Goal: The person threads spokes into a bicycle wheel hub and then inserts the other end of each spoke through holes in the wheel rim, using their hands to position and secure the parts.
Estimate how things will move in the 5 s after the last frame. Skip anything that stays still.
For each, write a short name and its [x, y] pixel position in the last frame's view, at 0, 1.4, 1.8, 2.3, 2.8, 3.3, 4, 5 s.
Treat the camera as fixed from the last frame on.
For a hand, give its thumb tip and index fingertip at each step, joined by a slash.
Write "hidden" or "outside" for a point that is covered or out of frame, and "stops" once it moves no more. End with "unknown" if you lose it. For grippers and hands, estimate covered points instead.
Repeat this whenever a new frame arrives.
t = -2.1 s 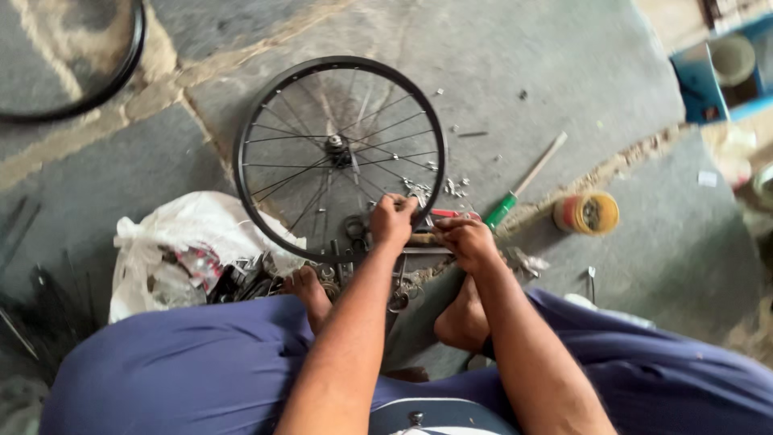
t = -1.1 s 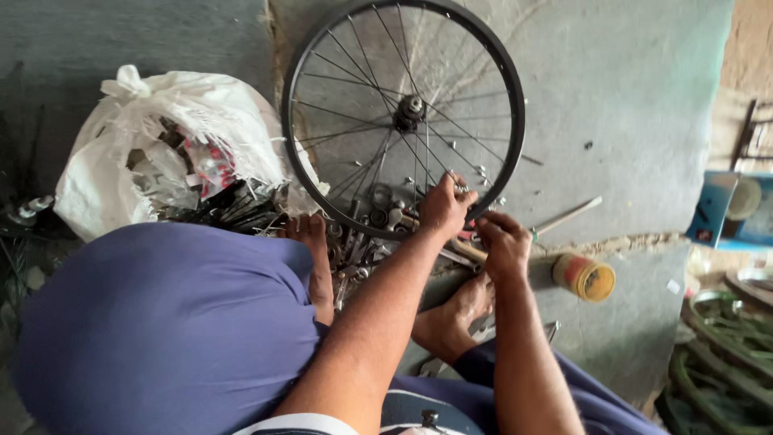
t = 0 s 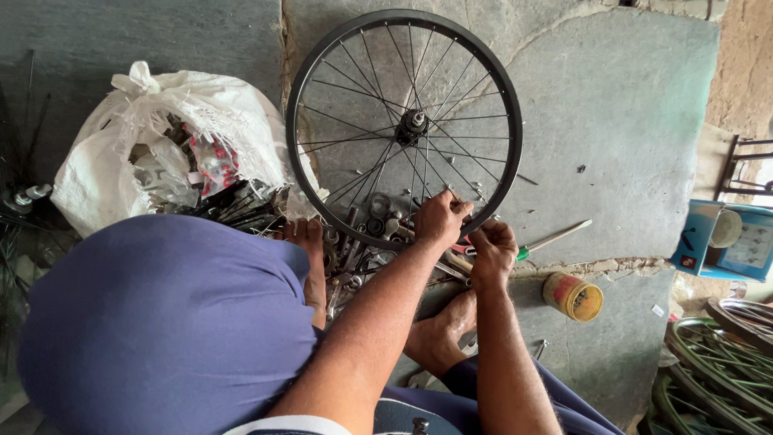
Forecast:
black spoked bicycle wheel: [406, 128] [409, 132] [409, 129] [408, 131] [407, 128] [402, 128] [407, 112] [431, 115]
left hand: [471, 205]/[458, 206] [462, 216]/[459, 218] [467, 212]/[460, 212] [469, 211]/[462, 209] [474, 206]/[462, 208] [471, 203]/[456, 208] [473, 202]/[468, 198] [491, 154]/[488, 148]
right hand: [475, 229]/[484, 225] [468, 230]/[471, 222] [470, 228]/[473, 219] [469, 228]/[473, 219] [468, 223]/[471, 215] [469, 222]/[473, 215] [549, 210]/[558, 203] [527, 166]/[525, 166]

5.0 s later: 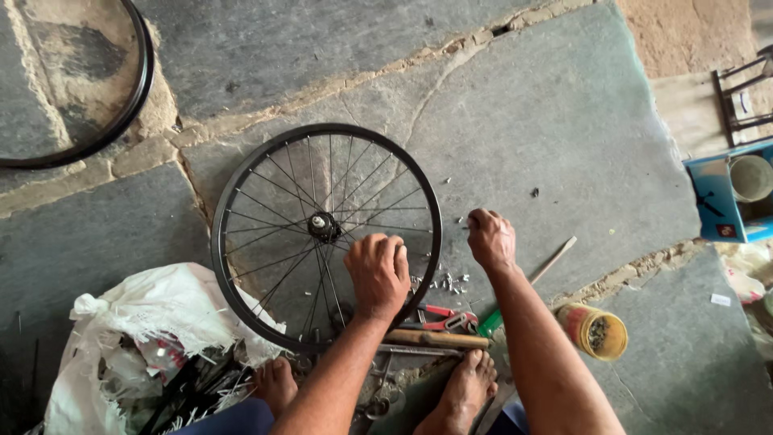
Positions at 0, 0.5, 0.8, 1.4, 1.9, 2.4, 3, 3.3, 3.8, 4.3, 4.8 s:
black spoked bicycle wheel: [325, 236] [325, 236] [325, 236] [325, 236] [325, 236] [325, 236] [325, 236] [325, 236] [325, 236] [356, 240] [352, 235]
handful of small silver spoke nipples: [453, 284] [453, 284] [453, 284] [453, 284] hidden hidden hidden hidden [471, 298] [470, 307] [468, 318]
left hand: [405, 248]/[400, 244] [398, 239]/[393, 234] [397, 236]/[393, 232] [433, 237]/[430, 235] [396, 393]/[386, 381] outside/[356, 418] [345, 410]/[330, 399] [333, 424]/[312, 417] [416, 293]/[398, 277] [429, 271]/[419, 270] [430, 268]/[424, 270]
right hand: [473, 222]/[473, 221] [468, 207]/[470, 201] [455, 192]/[449, 189] [460, 286]/[470, 271] [442, 290]/[446, 273] [438, 293]/[455, 260] [443, 303]/[437, 277] [447, 297]/[441, 291] [478, 279]/[474, 275] [460, 293]/[455, 283] [477, 290]/[468, 282]

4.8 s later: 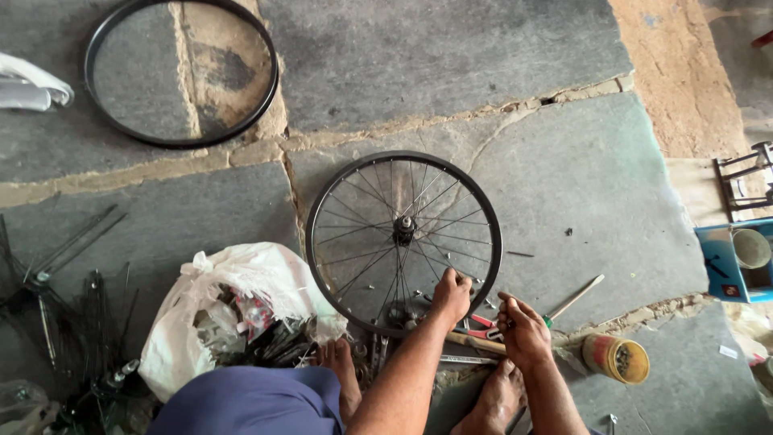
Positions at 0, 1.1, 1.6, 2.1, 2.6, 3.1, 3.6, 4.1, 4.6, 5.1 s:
black spoked bicycle wheel: [403, 240] [399, 228] [398, 231] [393, 229] [393, 231] [390, 236] [397, 247] [401, 250] [398, 249] [395, 256]
left hand: [468, 278]/[462, 281] [468, 275]/[457, 271] [468, 276]/[459, 274] [462, 276]/[455, 274] [464, 256]/[458, 259] [460, 290]/[454, 286] [473, 302]/[468, 294] [470, 300]/[463, 300] [491, 253]/[477, 261] [387, 163]/[380, 155]
right hand: [510, 301]/[501, 294] [485, 299]/[484, 293] [479, 300]/[479, 296] [474, 298]/[476, 294] [471, 300]/[468, 291] [472, 301]/[469, 292] [477, 307]/[472, 297] [479, 307]/[473, 299] [477, 307]/[472, 297] [479, 311]/[472, 305]

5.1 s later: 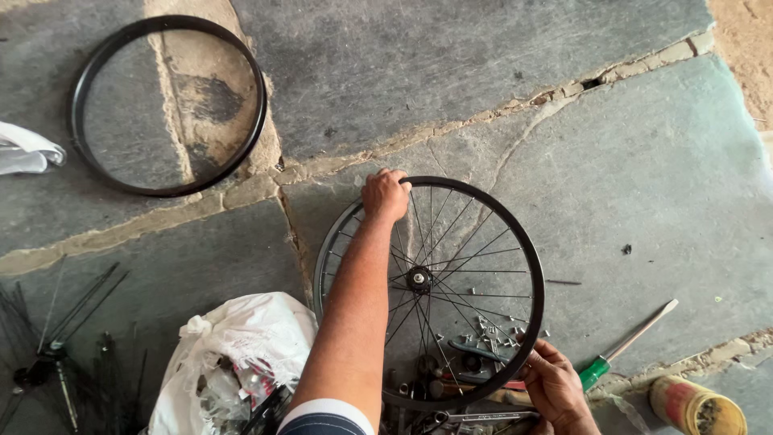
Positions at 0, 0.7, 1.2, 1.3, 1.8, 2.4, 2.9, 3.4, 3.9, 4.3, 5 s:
black spoked bicycle wheel: [426, 290] [426, 293] [424, 293] [423, 292] [419, 285] [418, 282] [419, 292] [419, 293] [418, 291] [410, 295] [411, 300]
left hand: [410, 185]/[403, 175] [398, 193]/[406, 180] [417, 192]/[428, 178] [426, 191]/[439, 178] [474, 197]/[483, 193] [495, 331]/[495, 329] [507, 348]/[507, 335] [506, 352]/[505, 340] [507, 345]/[497, 338] [489, 347]/[491, 346] [504, 349]/[498, 351]
right hand: [530, 349]/[523, 340] [529, 351]/[521, 341] [528, 352]/[520, 340] [528, 351]/[520, 340] [520, 342]/[512, 332] [515, 344]/[511, 335] [517, 347]/[512, 337] [520, 347]/[513, 338] [519, 349]/[513, 336] [511, 357]/[508, 346] [515, 359]/[506, 346]

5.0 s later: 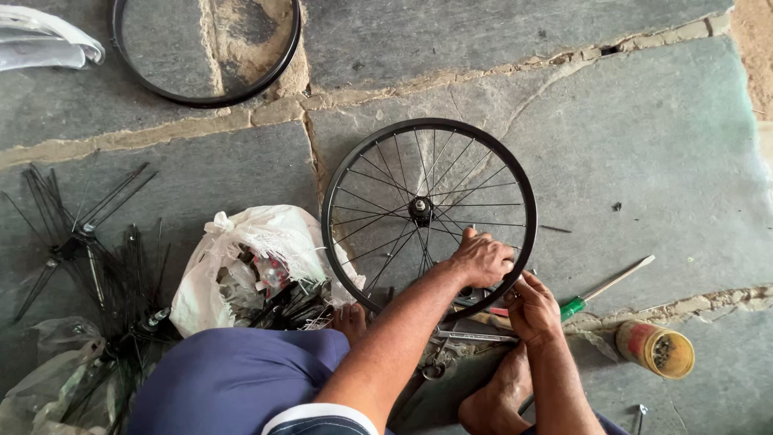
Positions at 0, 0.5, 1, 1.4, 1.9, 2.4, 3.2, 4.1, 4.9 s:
black spoked bicycle wheel: [428, 219] [428, 220] [426, 222] [425, 222] [422, 227] [422, 232] [420, 235] stops
left hand: [509, 264]/[503, 269] [510, 268]/[502, 269] [510, 266]/[498, 263] [502, 187]/[498, 196] [424, 128]/[424, 123] [414, 136]/[420, 130] [404, 133]/[401, 131] [404, 137]/[414, 137] [413, 145]/[411, 136]
right hand: [518, 276]/[511, 265] [518, 277]/[511, 267] [515, 277]/[509, 266] [533, 264]/[512, 267] [514, 263]/[503, 271] [511, 264]/[505, 270] [510, 266]/[501, 272] [509, 266]/[501, 271] [503, 267]/[498, 270]

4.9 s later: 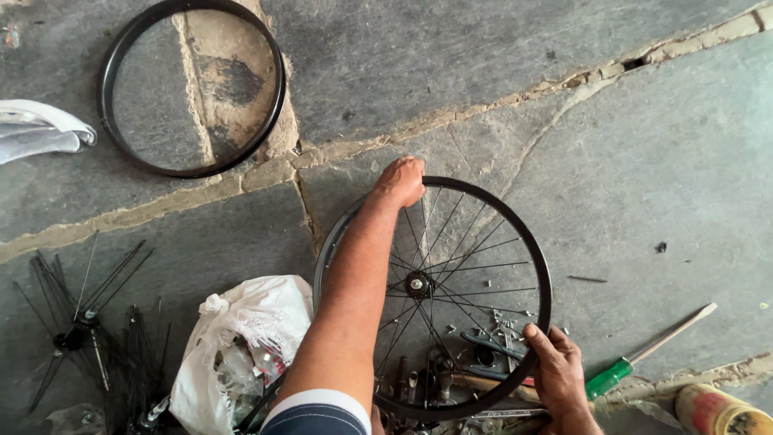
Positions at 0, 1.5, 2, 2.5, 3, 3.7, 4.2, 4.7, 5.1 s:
handful of small silver spoke nipples: hidden hidden hidden hidden hidden [540, 363] [536, 369] [532, 376] [534, 381]
left hand: [420, 186]/[417, 175] [424, 201]/[407, 188] [412, 191]/[416, 178] [414, 190]/[416, 180] [428, 175]/[415, 178] [531, 322]/[534, 315] [526, 326]/[521, 317] [526, 325]/[516, 320] [526, 330]/[523, 318]
right hand: [532, 329]/[527, 330] [530, 329]/[523, 325] [533, 327]/[528, 327] [533, 328]/[527, 323] [536, 326]/[528, 323] [558, 329]/[534, 335] [528, 349]/[518, 354] [556, 346]/[524, 354] [559, 351]/[524, 355]

